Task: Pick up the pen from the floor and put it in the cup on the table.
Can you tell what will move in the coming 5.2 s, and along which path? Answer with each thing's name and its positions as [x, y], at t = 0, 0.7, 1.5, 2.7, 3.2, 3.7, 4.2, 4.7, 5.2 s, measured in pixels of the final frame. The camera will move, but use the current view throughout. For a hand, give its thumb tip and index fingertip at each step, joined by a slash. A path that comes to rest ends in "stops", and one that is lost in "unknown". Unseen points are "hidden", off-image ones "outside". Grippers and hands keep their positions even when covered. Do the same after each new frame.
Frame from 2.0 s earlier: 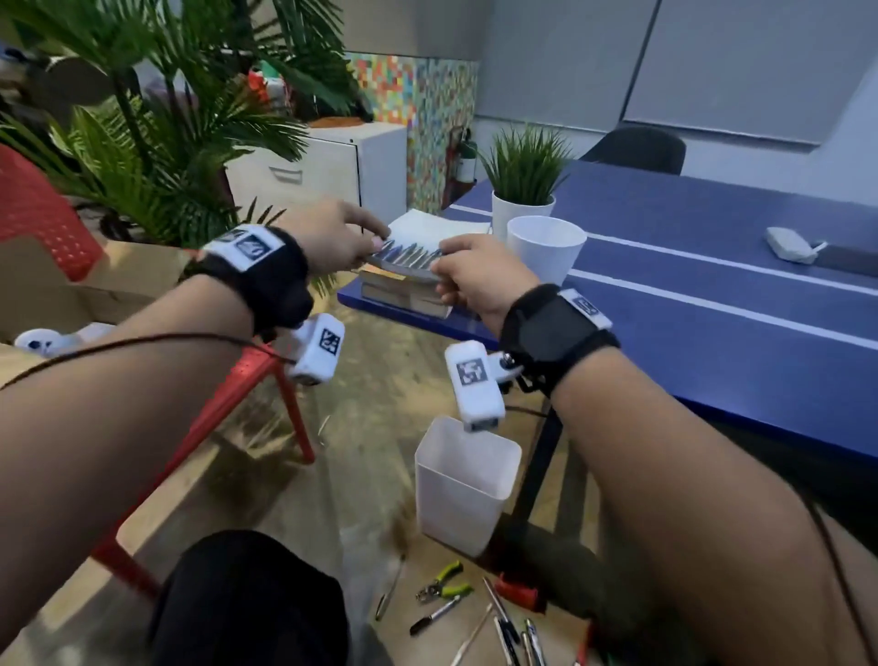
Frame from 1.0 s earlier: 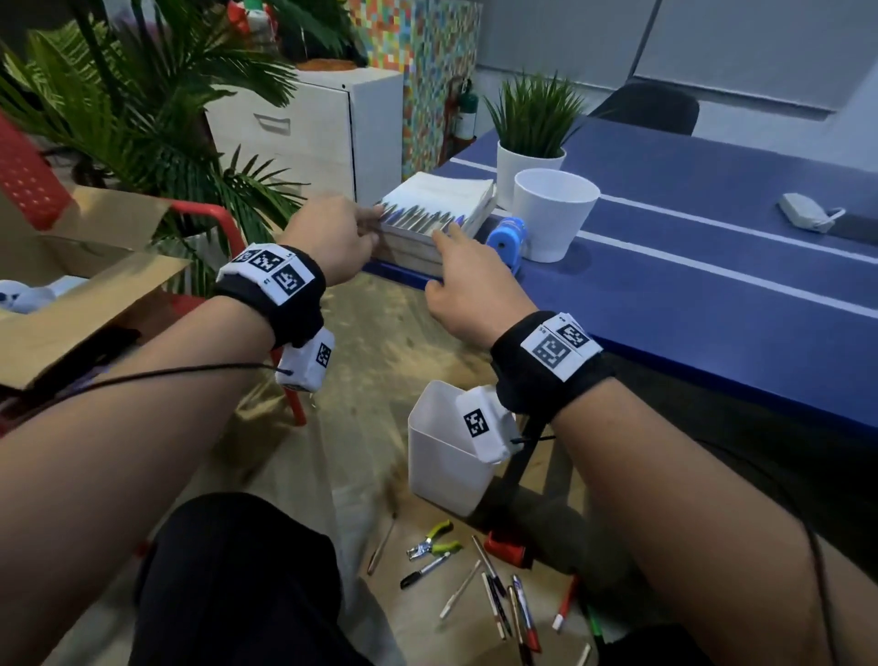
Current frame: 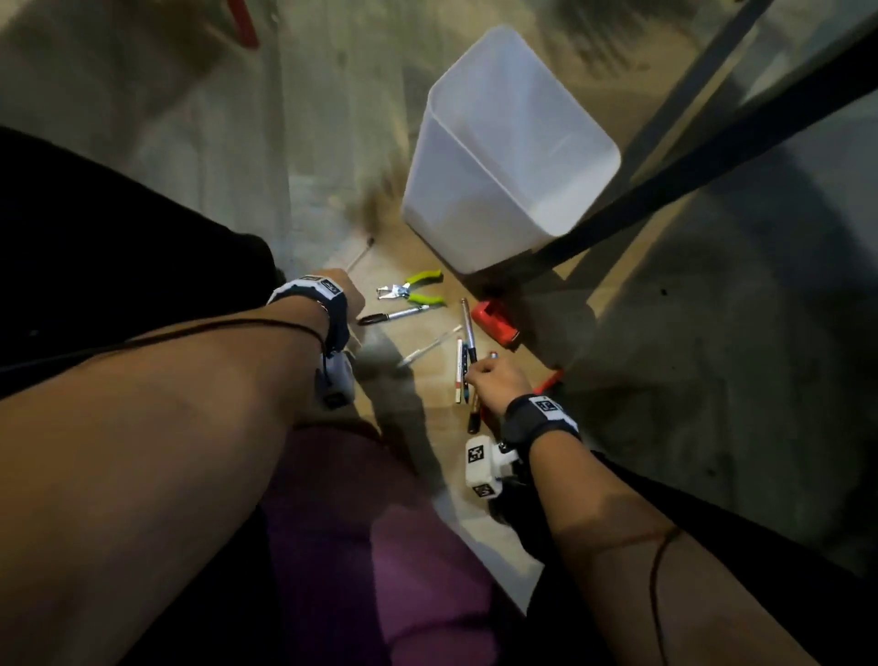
thin grey pen with dark tip: [358, 258] [358, 258] [349, 270] [507, 157] hidden hidden hidden hidden hidden
bunch of a silver pen and a white-orange pen: [465, 352] [465, 352] [453, 353] [579, 290] hidden hidden hidden hidden hidden
left hand: [351, 319]/[343, 313] [356, 308]/[345, 290] [359, 308]/[359, 295] [487, 242]/[513, 239] unknown
right hand: [467, 379]/[462, 387] [442, 353]/[450, 343] [436, 351]/[451, 351] [565, 296]/[575, 301] unknown

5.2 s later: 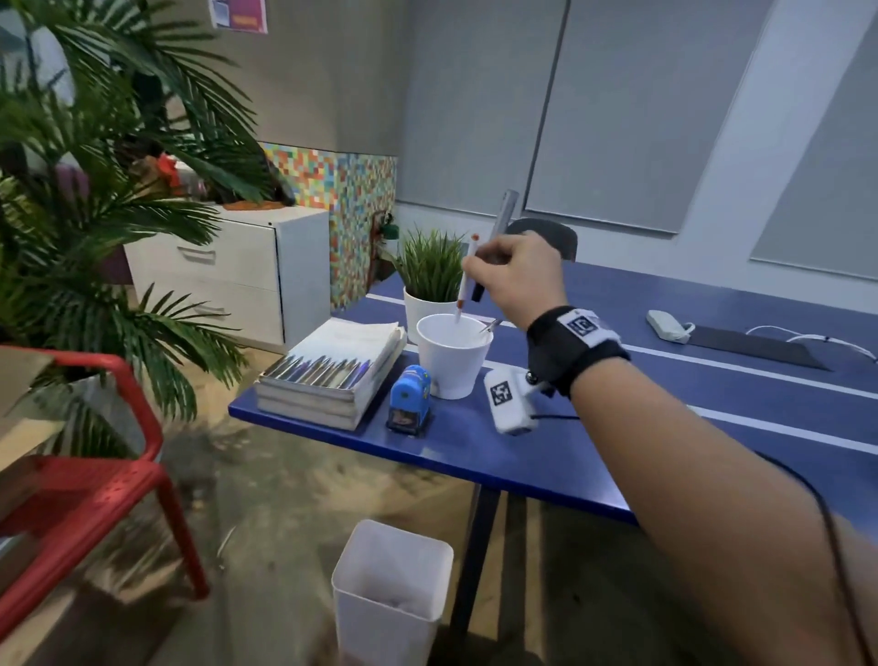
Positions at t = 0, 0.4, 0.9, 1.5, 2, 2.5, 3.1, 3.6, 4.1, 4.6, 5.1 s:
silver marker with black cap: outside outside outside outside outside outside outside outside outside [395, 642] [412, 471]
slim white pen: outside outside outside outside outside outside outside outside outside [448, 642] [505, 514]

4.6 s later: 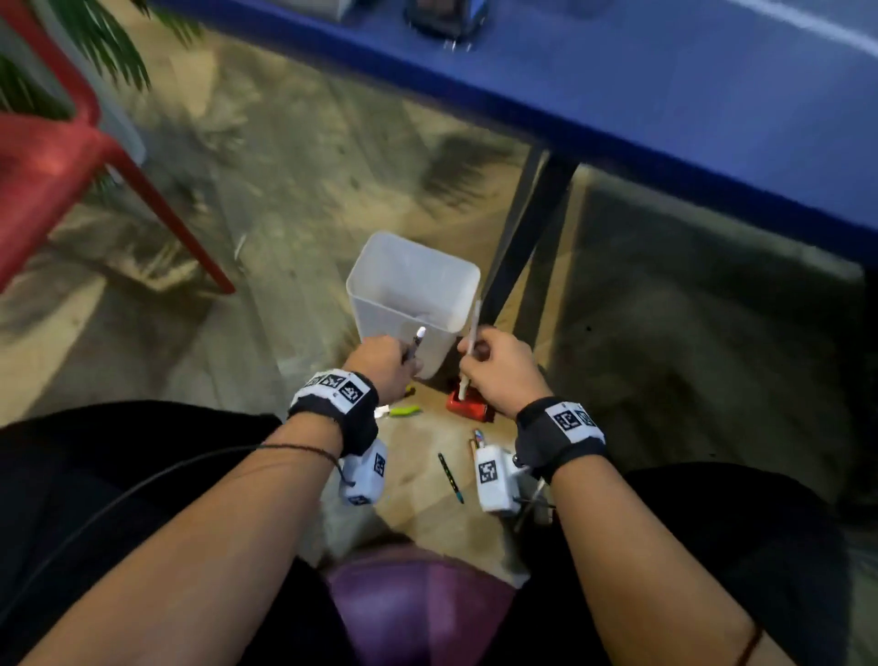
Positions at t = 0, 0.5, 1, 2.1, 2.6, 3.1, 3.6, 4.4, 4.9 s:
silver marker with black cap: [413, 345] [466, 30] hidden hidden hidden hidden hidden hidden hidden
slim white pen: [469, 350] [637, 173] [806, 14] outside outside hidden hidden hidden hidden
bunch of brown and red markers: [476, 444] [476, 444] [476, 444] [476, 444] [476, 444] [476, 444] [476, 444] [472, 463] [455, 467]
left hand: [420, 364]/[409, 374] [499, 48]/[446, 78] outside [411, 414]/[396, 421] [384, 430]/[365, 436] [378, 429]/[360, 428] [420, 468]/[406, 473] [438, 500]/[437, 487] [400, 467]/[398, 457]
right hand: [464, 361]/[457, 351] [615, 207]/[635, 139] [785, 35]/outside outside outside [447, 327]/[465, 353] [483, 461]/[489, 468] [462, 470]/[470, 457] [441, 470]/[449, 466]

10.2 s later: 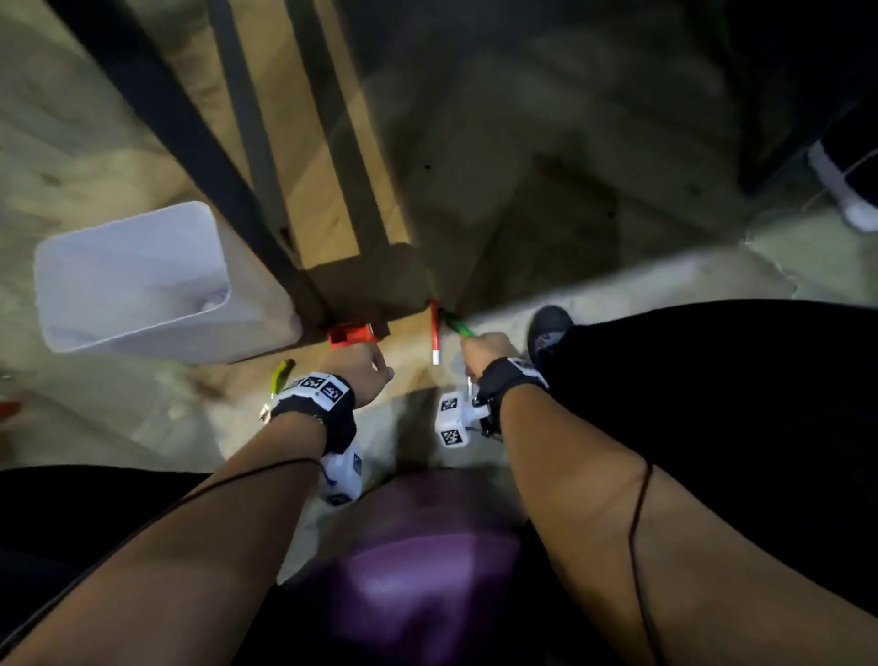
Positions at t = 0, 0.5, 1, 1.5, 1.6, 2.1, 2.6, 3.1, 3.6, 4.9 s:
red marker with white end: [435, 332] [435, 332] [443, 327] [409, 349] [390, 341] [159, 309] hidden hidden hidden hidden
white pen with yellow end: hidden [474, 369] [475, 376] [471, 348] [454, 329] [266, 298] hidden hidden hidden hidden
left hand: [392, 370]/[381, 373] [460, 367]/[449, 355] [453, 362]/[452, 369] [420, 373]/[406, 331] [409, 369]/[392, 324] [153, 331]/[109, 230] unknown
right hand: [461, 345]/[466, 361] [454, 398]/[465, 393] [469, 410]/[476, 399] [463, 371]/[464, 345] [451, 352]/[443, 329] [273, 312]/[256, 310] unknown

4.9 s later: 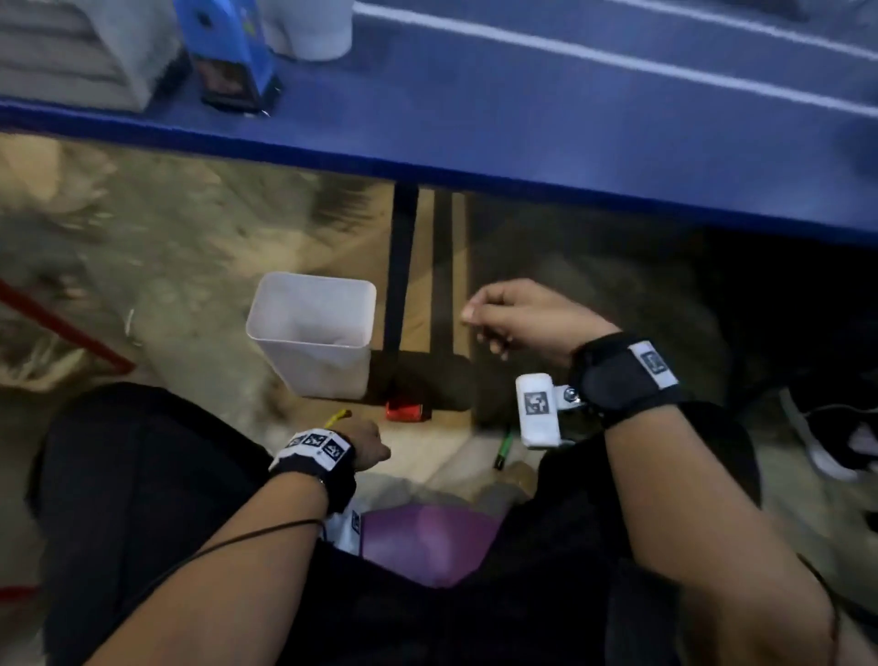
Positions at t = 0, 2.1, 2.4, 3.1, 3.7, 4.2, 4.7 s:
green marker with black cap: [503, 449] [380, 268] hidden hidden outside hidden hidden
right hand: [463, 314]/[465, 325] [376, 296]/[356, 177] unknown

